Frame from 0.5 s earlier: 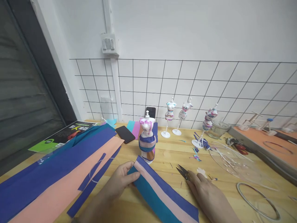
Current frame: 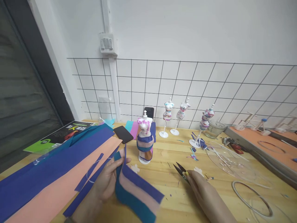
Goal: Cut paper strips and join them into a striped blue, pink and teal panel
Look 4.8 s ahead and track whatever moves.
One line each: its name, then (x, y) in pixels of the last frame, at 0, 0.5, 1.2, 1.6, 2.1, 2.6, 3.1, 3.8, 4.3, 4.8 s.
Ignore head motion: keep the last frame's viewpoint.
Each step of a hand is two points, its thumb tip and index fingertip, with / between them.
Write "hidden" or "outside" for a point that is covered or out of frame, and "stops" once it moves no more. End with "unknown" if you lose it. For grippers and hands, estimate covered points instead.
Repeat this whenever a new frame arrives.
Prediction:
striped blue, pink and teal panel: (135, 191) (106, 186) (155, 215) (160, 217) (161, 218) (161, 217) (161, 218) (161, 218) (161, 218) (153, 211)
yellow thread snips: (184, 173) (181, 178) (171, 198) (170, 203) (169, 201) (168, 200) (169, 200) (169, 197) (170, 198) (186, 175)
left hand: (127, 158)/(127, 155) (122, 160)/(121, 166) (162, 199)/(163, 208) (164, 205)/(163, 214) (165, 206)/(161, 216) (165, 204)/(161, 216) (165, 202)/(160, 213) (165, 200)/(162, 213) (166, 200)/(167, 209) (158, 183)/(161, 188)
right hand: (187, 177)/(186, 183) (179, 180)/(175, 180) (174, 196)/(177, 216) (175, 203)/(170, 214) (173, 202)/(165, 205) (170, 198)/(173, 221) (169, 198)/(176, 219) (169, 197)/(178, 217) (171, 193)/(179, 216) (188, 180)/(186, 179)

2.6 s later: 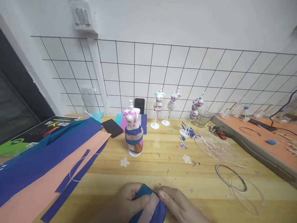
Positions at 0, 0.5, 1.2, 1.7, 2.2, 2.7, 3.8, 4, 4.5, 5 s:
striped blue, pink and teal panel: (148, 210) (148, 210) (148, 211) (148, 211) (140, 205) (136, 201) (133, 205) (132, 206) (134, 208) (142, 213)
yellow thread snips: (156, 192) (157, 191) (157, 188) (158, 189) (174, 164) (174, 164) (166, 176) (161, 178) (157, 182) (165, 185)
left hand: (152, 196)/(149, 208) (152, 194)/(147, 205) (153, 193)/(150, 205) (153, 193)/(155, 201) (145, 177)/(149, 181) (137, 171)/(142, 169) (143, 179)/(144, 174) (143, 178)/(143, 177) (146, 184)/(143, 183) (151, 199)/(151, 191)
right hand: (157, 190)/(160, 210) (157, 190)/(164, 209) (157, 189)/(165, 207) (159, 185)/(166, 205) (177, 169)/(175, 167) (178, 170)/(176, 168) (168, 174)/(162, 171) (162, 178)/(156, 180) (159, 185)/(153, 189) (153, 193)/(163, 203)

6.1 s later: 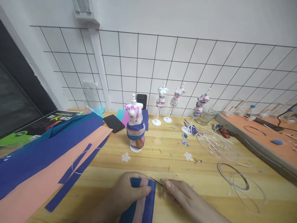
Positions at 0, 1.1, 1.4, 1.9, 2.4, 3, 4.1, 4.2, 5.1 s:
striped blue, pink and teal panel: (139, 206) (139, 208) (139, 208) (138, 208) (139, 207) (140, 208) (137, 203) (137, 202) (145, 190)
yellow thread snips: (161, 185) (160, 186) (159, 186) (159, 185) (158, 184) (157, 188) (170, 167) (169, 167) (184, 170)
left hand: (152, 188)/(152, 184) (154, 191)/(152, 192) (154, 190)/(151, 195) (153, 191)/(148, 195) (151, 193)/(145, 196) (151, 196)/(148, 197) (148, 178)/(141, 186) (147, 175)/(142, 183) (124, 153)/(124, 151)
right hand: (165, 179)/(165, 202) (162, 182)/(167, 204) (161, 182)/(167, 204) (161, 184)/(171, 202) (161, 184)/(171, 203) (159, 188)/(162, 206) (170, 170)/(170, 169) (170, 171)/(169, 169) (157, 196)/(161, 190)

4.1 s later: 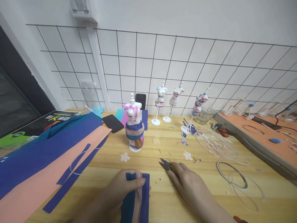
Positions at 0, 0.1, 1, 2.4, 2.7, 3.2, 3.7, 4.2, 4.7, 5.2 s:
striped blue, pink and teal panel: (136, 203) (136, 202) (144, 190) (159, 208) (136, 181) (139, 183) (137, 190) (137, 192) (142, 194) (148, 192)
yellow thread snips: (169, 167) (169, 166) (183, 169) stops
left hand: (147, 178)/(140, 186) (146, 174)/(141, 183) (123, 153)/(123, 151) (151, 214)/(155, 217) (137, 181)/(146, 172) (141, 181)/(148, 171) (142, 183)/(149, 176) (143, 184)/(149, 177) (147, 190)/(154, 183) (150, 195)/(156, 188)
right hand: (170, 170)/(169, 169) (169, 170)/(169, 168) (156, 196)/(160, 189) (166, 190)/(162, 171) outside/(175, 208) outside outside outside (182, 162)/(177, 155) (178, 165)/(169, 163)

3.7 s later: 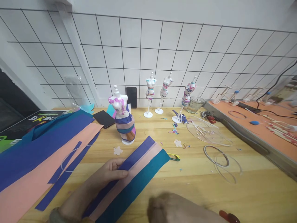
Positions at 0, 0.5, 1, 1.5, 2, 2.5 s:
striped blue, pink and teal panel: (127, 180) (127, 181) (132, 182) (138, 180) (142, 182) (141, 183)
left hand: (131, 173)/(139, 166) (132, 173)/(140, 166) (135, 178)/(144, 172) (139, 182)/(146, 176) (141, 183)/(149, 183) (137, 170)/(140, 182)
right hand: (156, 222)/outside outside (171, 150)/(167, 144) (166, 153)/(159, 152) (165, 152)/(165, 161) (165, 152)/(165, 162)

